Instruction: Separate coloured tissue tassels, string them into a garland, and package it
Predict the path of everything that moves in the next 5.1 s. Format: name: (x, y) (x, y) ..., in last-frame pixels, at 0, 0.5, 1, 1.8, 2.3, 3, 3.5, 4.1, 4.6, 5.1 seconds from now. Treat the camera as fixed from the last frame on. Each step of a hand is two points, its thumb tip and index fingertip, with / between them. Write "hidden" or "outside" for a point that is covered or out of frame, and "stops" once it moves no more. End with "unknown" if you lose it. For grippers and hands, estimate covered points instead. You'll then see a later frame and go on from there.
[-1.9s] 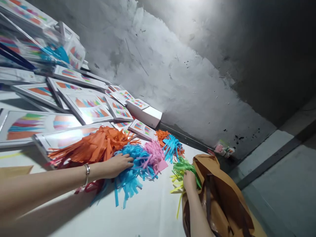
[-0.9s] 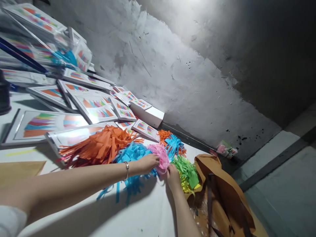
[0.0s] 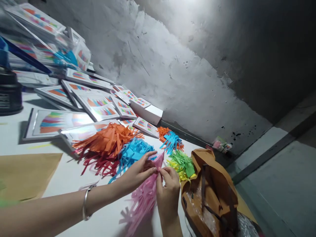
folded stack of pink fringed tissue: (148, 186) (141, 202) (141, 203) (134, 219) (135, 216) (136, 191) (168, 129) (165, 155) stops
pink tissue tassel: hidden hidden hidden hidden hidden (163, 197) (163, 212) outside outside outside
left hand: (158, 169)/(158, 155) (150, 184)/(154, 171) (149, 189)/(153, 173) (144, 195)/(153, 184) (144, 191)/(149, 191) (143, 165)/(142, 166) (171, 117)/(170, 116) (172, 214)/(173, 207) outside outside
right hand: (160, 173)/(156, 170) (158, 188)/(156, 188) (152, 193)/(145, 192) (153, 193)/(150, 184) (156, 189)/(152, 192) (175, 200)/(170, 201) unknown

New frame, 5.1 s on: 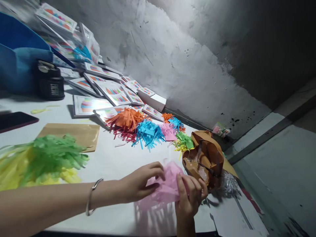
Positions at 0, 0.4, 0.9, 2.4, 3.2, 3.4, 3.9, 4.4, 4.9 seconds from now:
pink tissue tassel: (164, 186) (165, 197) (154, 201) (171, 196) (124, 194) (129, 197) (130, 197) (128, 192) (129, 193)
left hand: (160, 188)/(164, 184) (145, 183)/(152, 176) (166, 170)/(164, 183) (153, 208)/(156, 205) (116, 221)/(135, 209) (116, 215)/(132, 209) (116, 227)/(132, 205) (110, 209)/(119, 213) (112, 194)/(117, 195)
right hand: (183, 187)/(177, 177) (187, 192)/(183, 182) (182, 195)/(179, 183) (202, 200)/(196, 189) (142, 210)/(135, 200) (153, 214)/(148, 200) (199, 188)/(202, 190) (130, 212)/(124, 215) (141, 194)/(136, 200)

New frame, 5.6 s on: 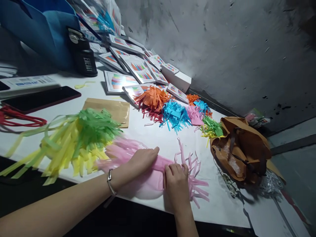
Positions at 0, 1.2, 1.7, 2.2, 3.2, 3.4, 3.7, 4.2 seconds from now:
pink tissue tassel: (160, 165) (159, 170) (158, 167) (158, 168) (159, 173) (156, 172) (156, 172) (160, 174)
left hand: (153, 156)/(156, 156) (146, 167)/(147, 173) (146, 161)/(148, 163) (154, 167)/(153, 171) (151, 169)/(149, 172) (153, 170)/(149, 173) (151, 173)/(150, 173) (154, 167)/(154, 167)
right hand: (166, 172)/(163, 167) (169, 177)/(164, 178) (169, 165)/(169, 170) (162, 169)/(160, 167) (170, 175)/(167, 176) (161, 174)/(159, 172) (160, 174)/(156, 176) (171, 176)/(165, 177)

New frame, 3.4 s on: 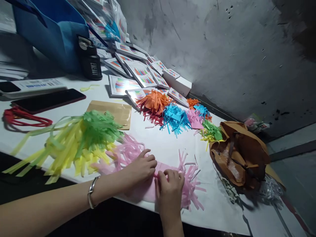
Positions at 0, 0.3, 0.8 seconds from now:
left hand: (153, 172)/(149, 176) (150, 175)/(150, 175) (153, 169)/(153, 170)
right hand: (161, 176)/(158, 175) (160, 177)/(156, 179) (170, 179)/(165, 180)

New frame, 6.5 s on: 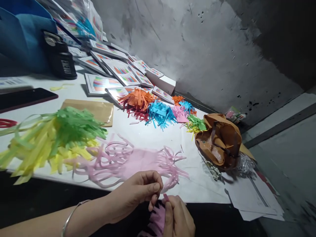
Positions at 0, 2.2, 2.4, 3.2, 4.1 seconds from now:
pink tissue tassel: (158, 216) (61, 138) (40, 132) stops
pink tissue tassel: (141, 163) (136, 166) (142, 167) (141, 169) (137, 171)
left hand: (165, 186)/(161, 189) (79, 113)/(83, 102) unknown

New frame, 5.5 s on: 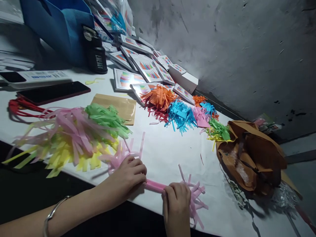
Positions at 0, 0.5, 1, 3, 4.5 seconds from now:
pink tissue tassel: (155, 186) (153, 184) (150, 184) outside hidden
left hand: (146, 177)/(145, 185) (148, 181)/(146, 185) (151, 177)/(148, 183) (199, 232)/(191, 234) (240, 158)/(235, 156)
right hand: (166, 190)/(161, 193) (161, 186)/(155, 187) (157, 188)/(151, 192) unknown

